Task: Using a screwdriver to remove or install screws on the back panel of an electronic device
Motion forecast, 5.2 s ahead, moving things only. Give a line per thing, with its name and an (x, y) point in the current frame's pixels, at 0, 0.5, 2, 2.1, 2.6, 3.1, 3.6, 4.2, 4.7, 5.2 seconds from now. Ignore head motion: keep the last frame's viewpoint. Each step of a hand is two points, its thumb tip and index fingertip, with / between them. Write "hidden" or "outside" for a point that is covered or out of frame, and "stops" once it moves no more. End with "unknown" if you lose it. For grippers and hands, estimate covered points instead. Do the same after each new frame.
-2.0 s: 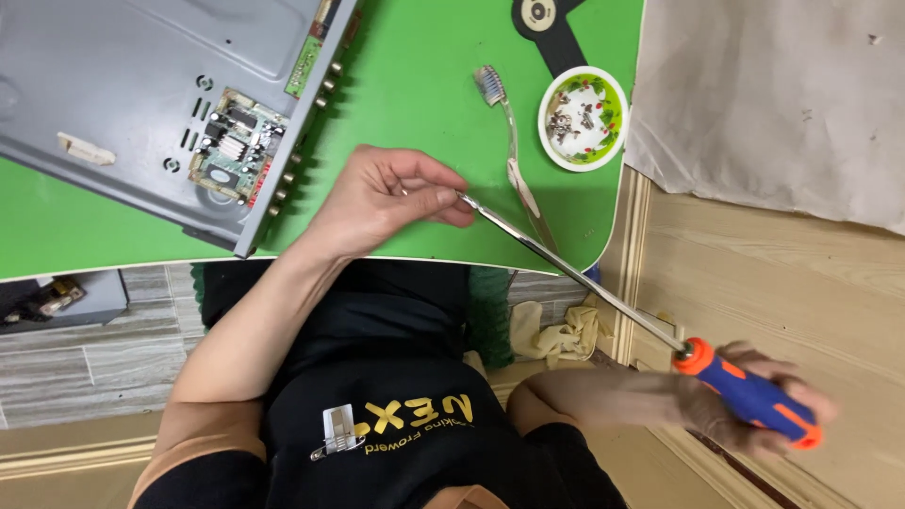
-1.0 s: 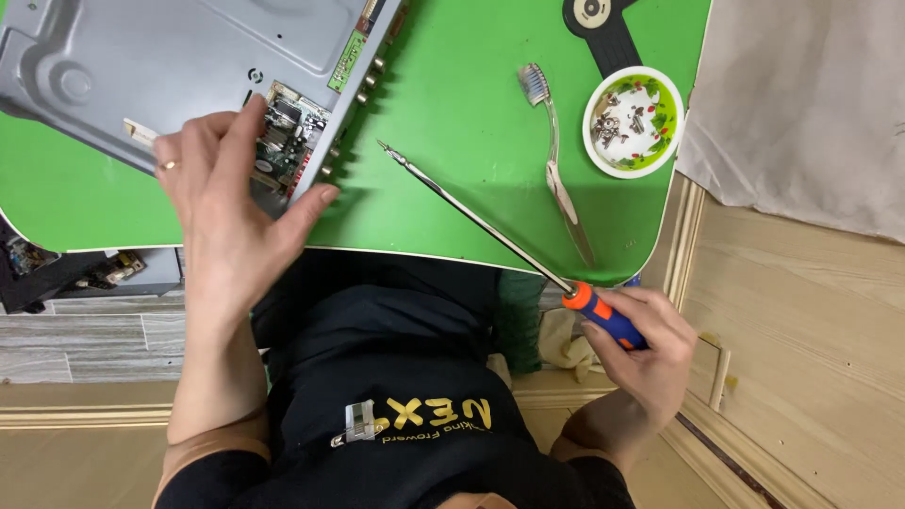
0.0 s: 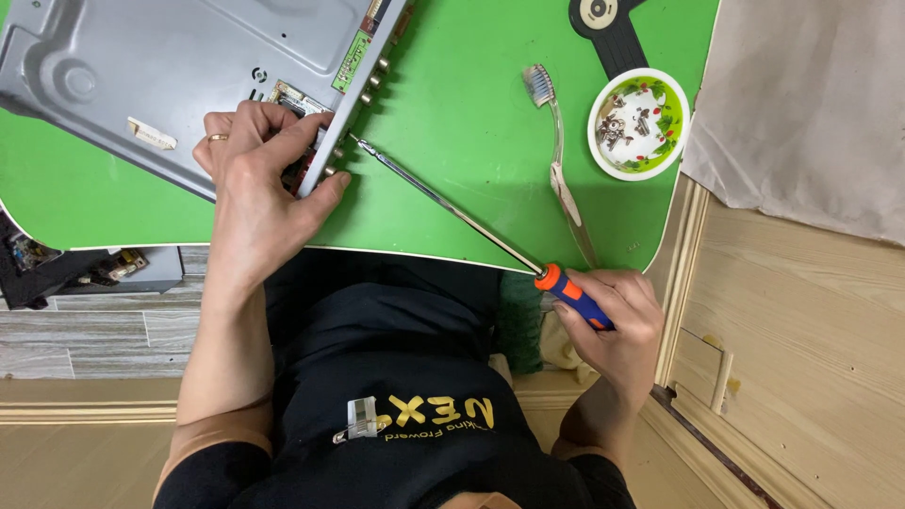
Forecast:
right hand: (559, 296)/(568, 275) (556, 297)/(567, 274) (556, 296)/(568, 273) (555, 295)/(566, 272) (556, 296)/(568, 273) (556, 295)/(569, 272) (557, 296)/(570, 273) (556, 293)/(569, 270) (546, 322)/(581, 291) (580, 291)/(606, 277)

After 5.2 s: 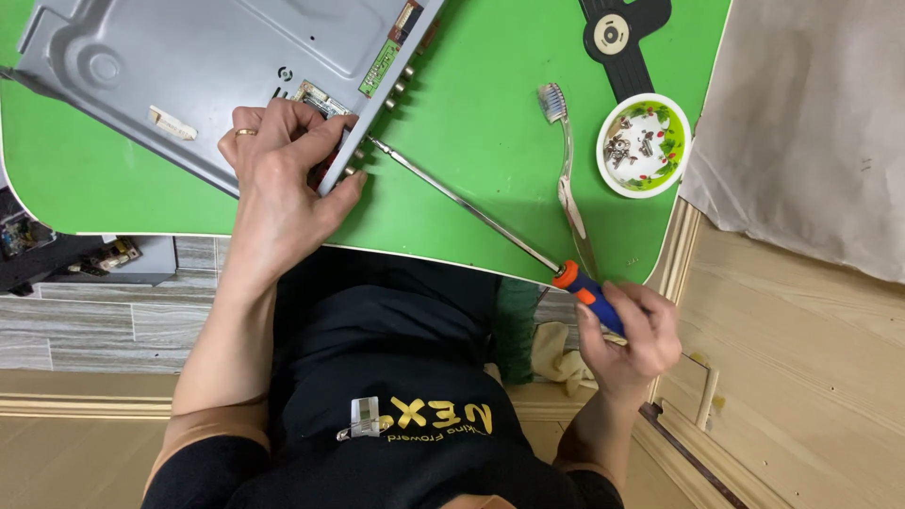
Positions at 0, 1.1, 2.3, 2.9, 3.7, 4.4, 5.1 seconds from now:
long screwdriver with blue and orange handle: (502, 232) (517, 250) (515, 237) (515, 240) (514, 238) (515, 242) (516, 235)
right hand: (582, 300)/(608, 288) (588, 358)/(623, 311) (601, 319)/(620, 289) (623, 332)/(614, 308) (618, 325)/(613, 308) (603, 333)/(619, 307) (618, 332)/(645, 287)

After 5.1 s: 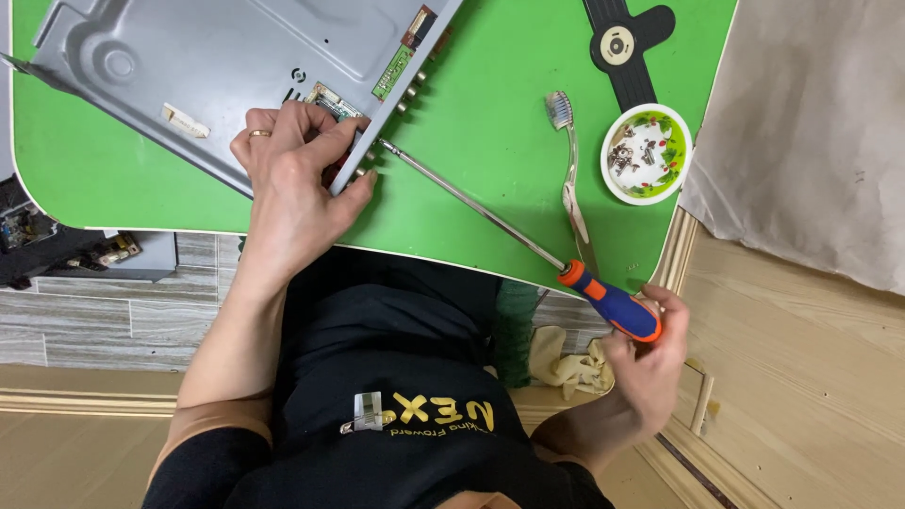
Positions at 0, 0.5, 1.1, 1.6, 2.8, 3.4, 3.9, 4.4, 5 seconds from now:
right hand: (620, 336)/(646, 292) (604, 333)/(630, 306) (612, 334)/(608, 321) (594, 332)/(599, 313) (599, 335)/(626, 306) (604, 341)/(623, 316) (610, 338)/(624, 310) (609, 341)/(613, 312) (610, 333)/(604, 315)

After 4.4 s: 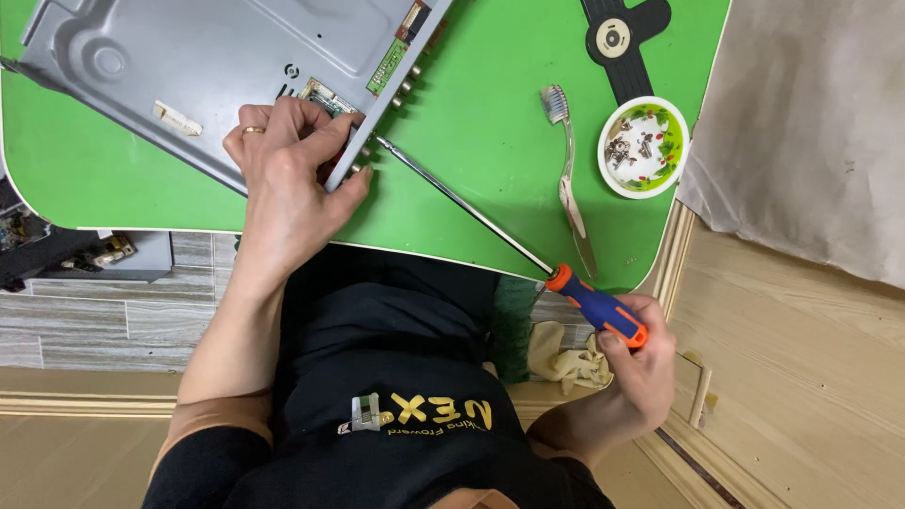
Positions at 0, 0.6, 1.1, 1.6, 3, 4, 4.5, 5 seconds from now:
long screwdriver with blue and orange handle: (513, 243) (512, 239) (510, 238) (516, 242) (518, 223) (501, 250) (521, 217) (517, 229)
left hand: (364, 172)/(363, 120) (365, 170)/(363, 124) (379, 167)/(362, 114) (372, 176)/(364, 116) (351, 210)/(360, 113) (350, 193)/(363, 116) (355, 192)/(366, 113) (358, 193)/(365, 113)
right hand: (608, 336)/(611, 308) (609, 329)/(602, 310) (612, 325)/(592, 317) (612, 336)/(614, 309) (608, 294)/(648, 271) (594, 308)/(563, 343) (614, 289)/(646, 271) (615, 296)/(602, 286)

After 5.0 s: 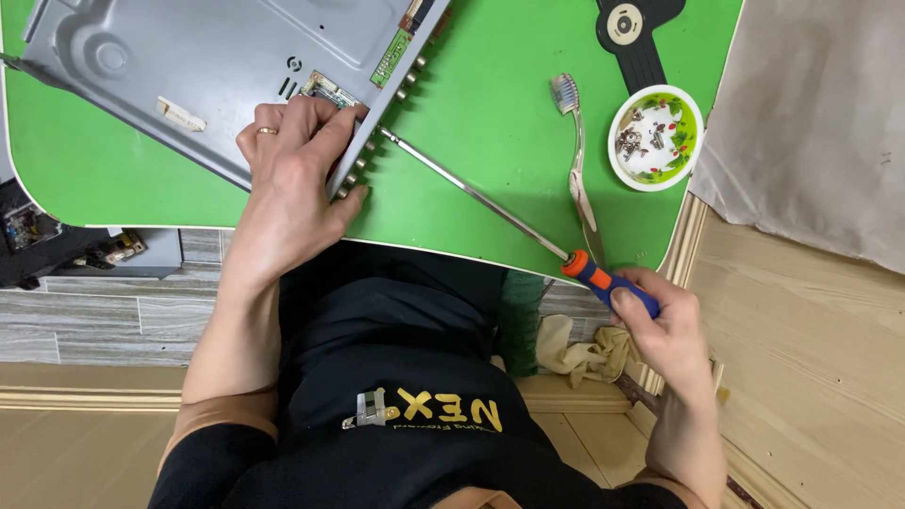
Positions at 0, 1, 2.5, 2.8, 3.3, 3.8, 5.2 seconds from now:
right hand: (619, 293)/(606, 282) (600, 313)/(593, 298) (601, 304)/(601, 280) stops

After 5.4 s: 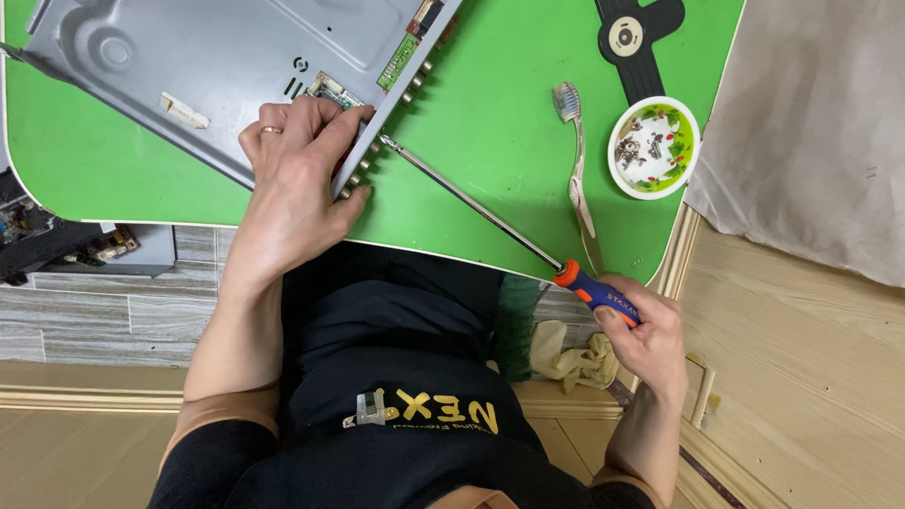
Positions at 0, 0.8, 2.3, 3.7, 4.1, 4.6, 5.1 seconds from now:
long screwdriver with blue and orange handle: (512, 232) (512, 231) (505, 261) (505, 237) (506, 236) (513, 236) (517, 241)
left hand: (358, 193)/(371, 110) (360, 194)/(370, 110) (349, 241)/(297, 154) (363, 182)/(358, 108) stops
right hand: (600, 305)/(597, 285) (601, 305)/(597, 286) (592, 325)/(597, 300) (590, 313)/(593, 284) (590, 313)/(592, 283) (598, 325)/(626, 294) (620, 326)/(627, 297)

